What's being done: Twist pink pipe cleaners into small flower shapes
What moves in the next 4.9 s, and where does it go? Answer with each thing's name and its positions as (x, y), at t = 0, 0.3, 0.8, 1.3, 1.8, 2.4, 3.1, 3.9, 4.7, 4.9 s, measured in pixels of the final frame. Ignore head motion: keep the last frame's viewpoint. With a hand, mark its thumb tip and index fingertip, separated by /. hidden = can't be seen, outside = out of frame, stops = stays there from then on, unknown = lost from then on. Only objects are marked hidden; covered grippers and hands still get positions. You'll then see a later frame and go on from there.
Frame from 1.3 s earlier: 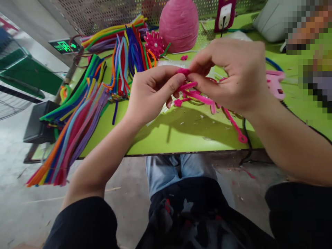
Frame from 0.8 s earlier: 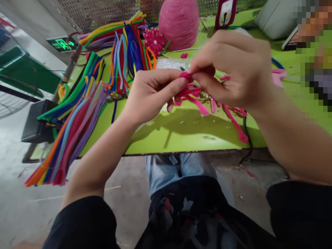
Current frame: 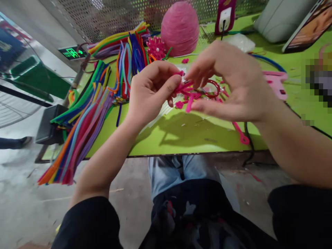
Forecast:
pink pipe cleaner flower in progress: (184, 86) (182, 85) (184, 75) (182, 77) (178, 84) (190, 79) (185, 82) (190, 81) stops
left hand: (183, 74)/(179, 77) (180, 75)/(179, 74) (193, 88)/(184, 80) (186, 89)/(180, 79) (179, 78)/(172, 75) (187, 85)/(185, 82) (181, 77)/(187, 76) (199, 91)/(195, 84) (199, 92)/(193, 68) (196, 92)/(195, 66)
right hand: (186, 109)/(186, 84) (186, 93)/(182, 89) (191, 86)/(200, 93) (191, 83)/(187, 88) (189, 96)/(188, 100) (196, 73)/(196, 76) (187, 94)/(184, 94) (194, 80)/(198, 76) (197, 86)/(197, 83) (199, 87)/(199, 84)

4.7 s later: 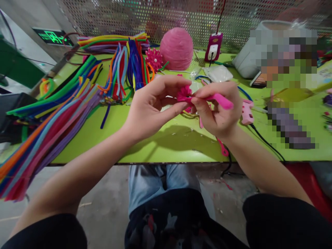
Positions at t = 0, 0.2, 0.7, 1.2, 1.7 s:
pink pipe cleaner flower in progress: (187, 97) (187, 97) (187, 96) (182, 96) (181, 102)
left hand: (195, 108)/(191, 86) (193, 108)/(193, 86) (189, 102)/(182, 85) (191, 105)/(185, 104) (192, 98)/(172, 115)
right hand: (193, 102)/(193, 99) (194, 103)/(194, 100) (182, 108)/(184, 110) (189, 109)/(187, 109) (177, 112)/(178, 108)

